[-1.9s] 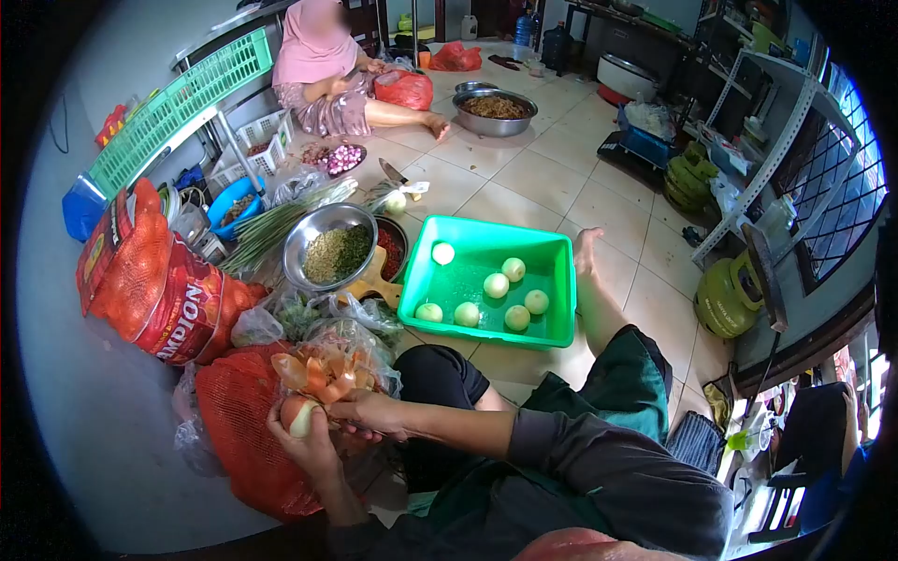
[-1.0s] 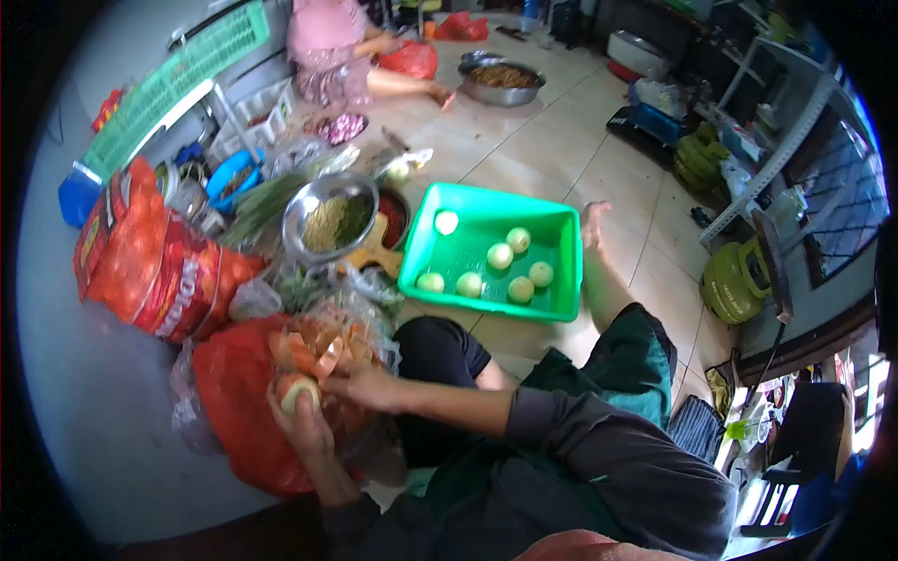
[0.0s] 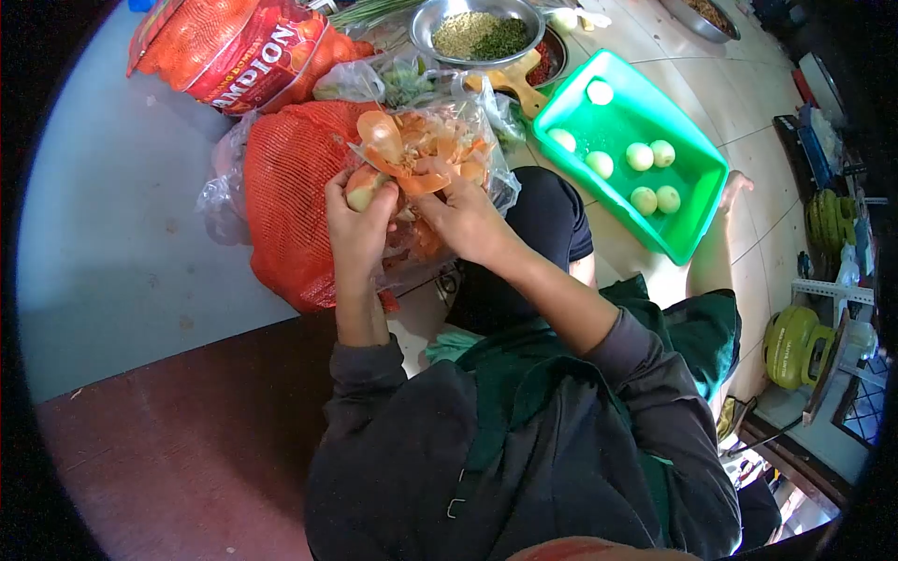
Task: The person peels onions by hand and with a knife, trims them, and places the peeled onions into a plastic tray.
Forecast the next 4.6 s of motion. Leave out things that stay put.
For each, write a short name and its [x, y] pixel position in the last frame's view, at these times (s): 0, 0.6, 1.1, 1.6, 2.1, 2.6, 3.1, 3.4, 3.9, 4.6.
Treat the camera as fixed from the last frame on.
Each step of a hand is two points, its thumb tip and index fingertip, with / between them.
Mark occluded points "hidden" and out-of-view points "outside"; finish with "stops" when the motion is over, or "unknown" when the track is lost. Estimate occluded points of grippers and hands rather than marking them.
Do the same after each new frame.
onion: [366, 189] [366, 202] [358, 184] [368, 180] [376, 188] [379, 191] [388, 192] [384, 190] [356, 189] [358, 184]
small kitchen knife: [408, 196] [418, 192] [430, 180] [449, 199] [411, 198] [415, 190] [427, 169] [430, 163] [439, 157] [443, 166]
left hand: [389, 181]/[359, 172] [371, 193]/[350, 175] [329, 197]/[347, 155] [387, 198]/[346, 159] [410, 199]/[355, 164] [411, 194]/[360, 163] [415, 206]/[373, 164] [387, 206]/[371, 159] [311, 207]/[344, 160] [335, 186]/[351, 161]
right hand: [417, 196]/[413, 170] [419, 183]/[419, 168] [438, 191]/[435, 200] [448, 186]/[437, 196] [428, 207]/[417, 173] [433, 205]/[418, 169] [439, 180]/[427, 156] [443, 174]/[432, 152] [455, 171]/[444, 149] [446, 175]/[439, 148]

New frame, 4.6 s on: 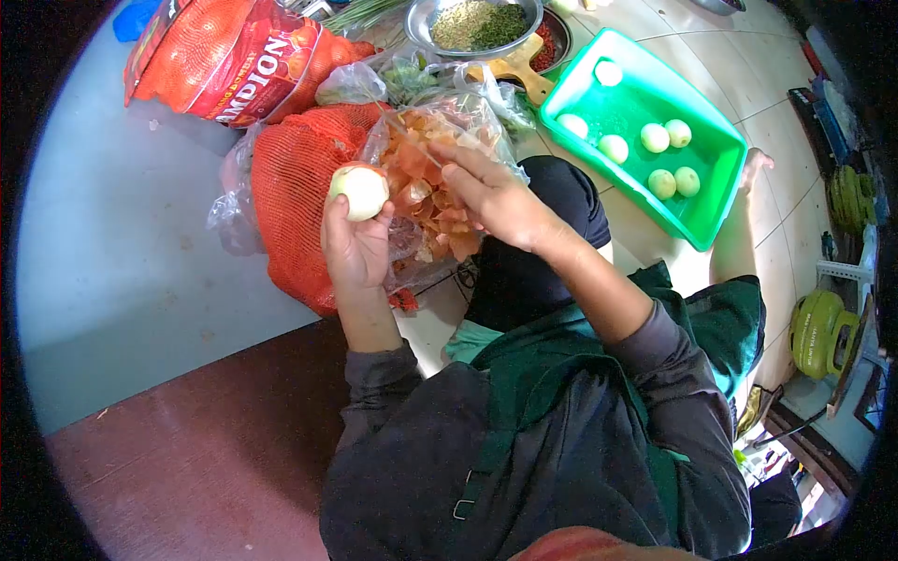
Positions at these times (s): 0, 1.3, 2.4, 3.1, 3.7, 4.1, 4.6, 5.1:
onion: [359, 191] [382, 199] [401, 204] [372, 202] [356, 194] [367, 188] [378, 192] [386, 204]
small kitchen knife: [442, 165] [415, 197] [413, 186] [435, 158] [438, 159] [402, 191] [412, 185] [439, 150]
left hand: [335, 196]/[351, 169] [422, 207]/[364, 164] [434, 208]/[385, 174] [385, 220]/[354, 165] [322, 209]/[347, 167] [338, 191]/[362, 160] [363, 190]/[376, 163] [350, 208]/[389, 166]
right hand: [445, 175]/[438, 147] [429, 210]/[408, 173] [427, 201]/[420, 172] [450, 171]/[439, 143] [453, 175]/[444, 151] [424, 204]/[410, 162] [425, 197]/[411, 164] [452, 163]/[442, 137]

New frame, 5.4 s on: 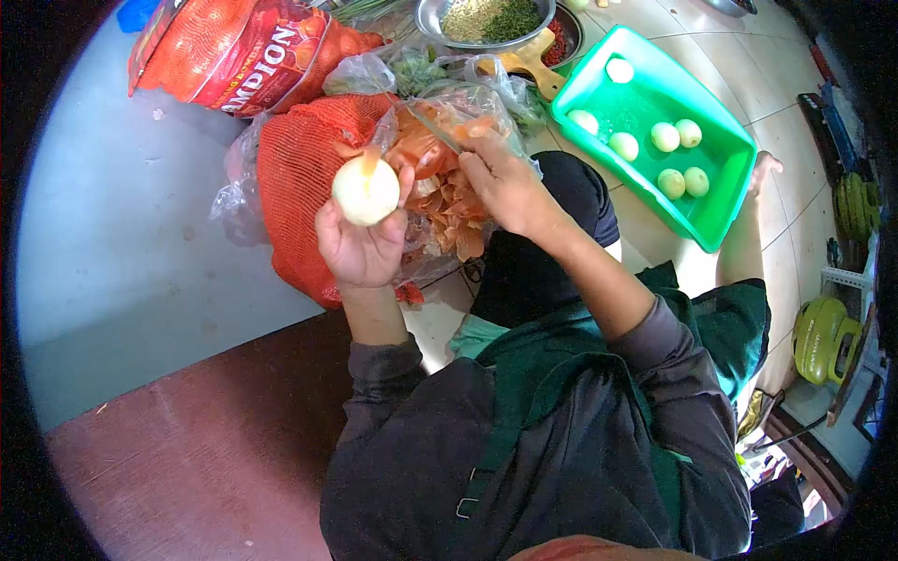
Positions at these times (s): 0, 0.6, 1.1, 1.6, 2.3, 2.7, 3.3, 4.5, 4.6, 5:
onion: [366, 189] [392, 195] [358, 186] [354, 188] [384, 182] [385, 182] [395, 183] [404, 185] [406, 184] [407, 191]
small kitchen knife: [455, 146] [416, 196] [434, 194] [419, 177] [433, 180] [429, 196] [440, 181] [446, 190] [447, 185] [445, 166]
left hand: [324, 203]/[363, 153] [383, 202]/[373, 160] [323, 191]/[353, 159] [362, 205]/[327, 162] [428, 198]/[355, 159] [425, 193]/[358, 160] [432, 197]/[369, 159] [433, 205]/[386, 152] [435, 203]/[385, 152] [423, 211]/[389, 153]
right hand: [465, 159]/[466, 144] [430, 201]/[412, 161] [444, 200]/[418, 192] [438, 184]/[441, 172] [439, 203]/[437, 156] [447, 211]/[422, 164] [452, 191]/[431, 158] [460, 197]/[447, 173] [455, 194]/[437, 164] [464, 175]/[442, 151]

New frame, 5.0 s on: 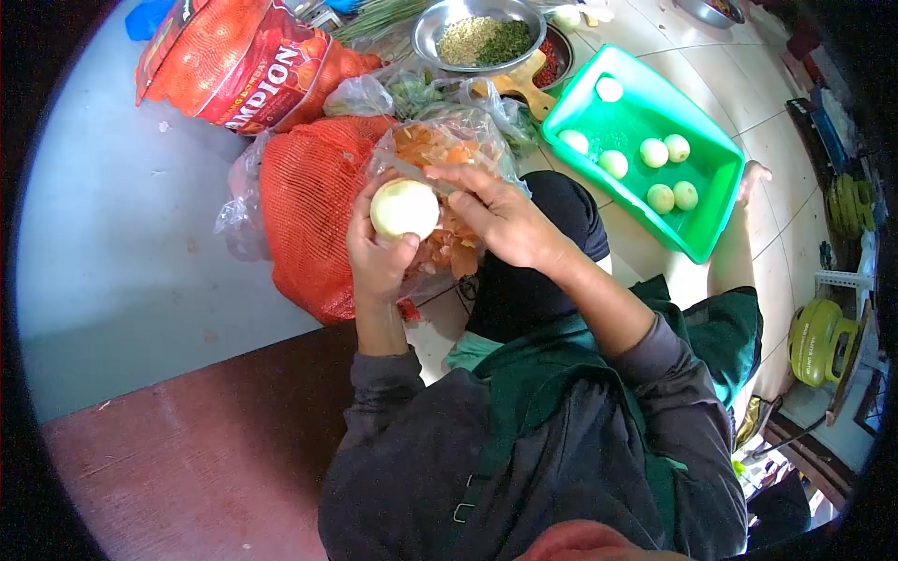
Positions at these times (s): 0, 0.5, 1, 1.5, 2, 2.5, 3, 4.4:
onion: [404, 210] [396, 206] [400, 216] [408, 231] [398, 247] [397, 227] [395, 235] [366, 199]
small kitchen knife: [439, 187] [432, 213] [439, 194] [440, 178] [469, 160] [430, 207] [436, 193] [453, 179]
left hand: [418, 228]/[387, 174] [398, 226]/[389, 173] [396, 226]/[395, 178] [364, 236]/[415, 191] [353, 266]/[407, 199] [348, 221]/[395, 194] [350, 214]/[407, 190] [319, 200]/[359, 177]
right hand: [458, 194]/[437, 172] [447, 223]/[430, 187] [453, 208]/[436, 179] [457, 192]/[443, 165] [474, 177]/[467, 153] [443, 221]/[422, 194] [450, 203]/[433, 183] [451, 198]/[447, 175]

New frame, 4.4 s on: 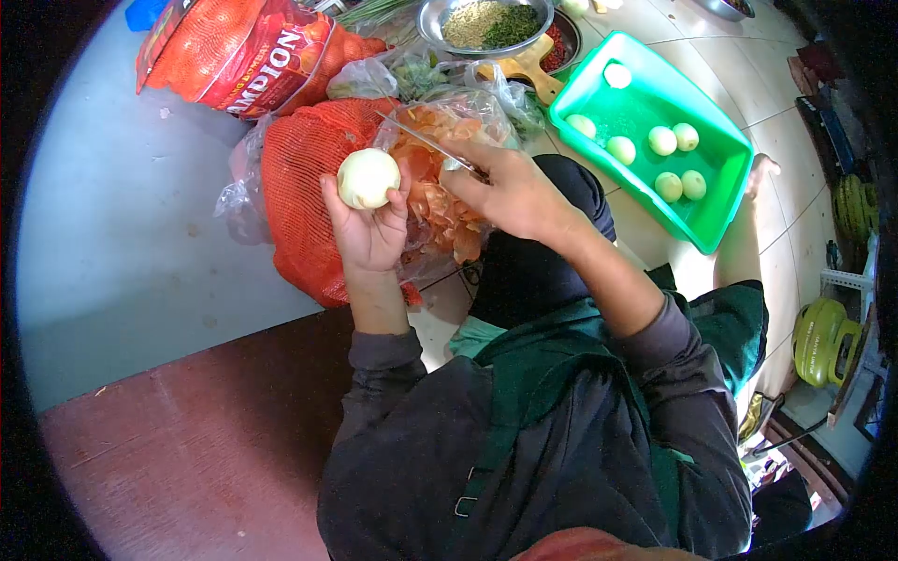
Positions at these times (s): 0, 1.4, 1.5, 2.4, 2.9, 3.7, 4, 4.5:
onion: [368, 180] [399, 181] [405, 183] [409, 183] [414, 193] [395, 188] [383, 177] [392, 186]
small kitchen knife: [456, 158] [432, 164] [441, 161] [436, 193] [456, 165] [458, 160] [446, 182] [427, 182]
left hand: [319, 180]/[360, 157] [379, 173]/[390, 150] [376, 178]/[398, 149] [429, 191]/[392, 152] [445, 200]/[401, 160] [387, 195]/[373, 156] [381, 179]/[354, 158] [412, 189]/[361, 176]
right hand: [454, 177]/[450, 154] [449, 180]/[432, 146] [454, 174]/[438, 142] [456, 200]/[451, 165] [461, 179]/[450, 164] [458, 170]/[448, 165] [445, 186]/[436, 180] [445, 192]/[429, 162]

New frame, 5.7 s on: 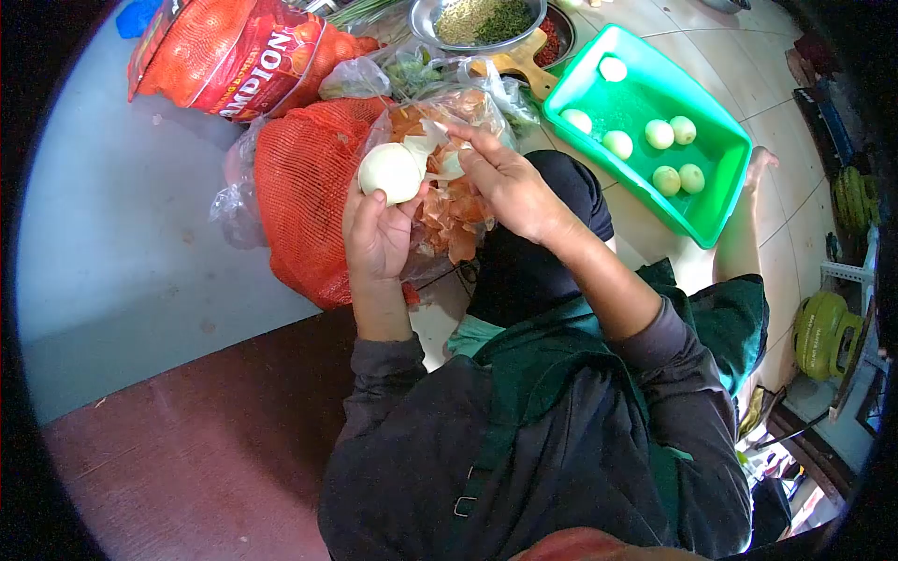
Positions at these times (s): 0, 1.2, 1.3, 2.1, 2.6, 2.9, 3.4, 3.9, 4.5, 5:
onion: [390, 173] [391, 175] [394, 174] [410, 189] [394, 190] [387, 186] [392, 184] [390, 189] [393, 189] [401, 195]
small kitchen knife: [457, 146] [422, 177] [439, 165] [428, 181] [445, 165] [442, 163] [423, 182] [417, 175] [432, 188] [445, 159]
left hand: [374, 186]/[382, 152] [410, 185]/[364, 151] [411, 187]/[367, 152] [429, 207]/[389, 155] [404, 200]/[375, 160] [398, 193]/[365, 154] [378, 186]/[378, 163] [387, 188]/[367, 163] [410, 193]/[379, 162] [414, 207]/[386, 164]
right hand: [462, 161]/[450, 142] [447, 193]/[421, 158] [452, 180]/[431, 153] [460, 195]/[434, 159] [459, 173]/[431, 152] [454, 174]/[440, 138] [437, 192]/[417, 156] [436, 185]/[414, 159] [441, 197]/[424, 161] [453, 168]/[434, 144]

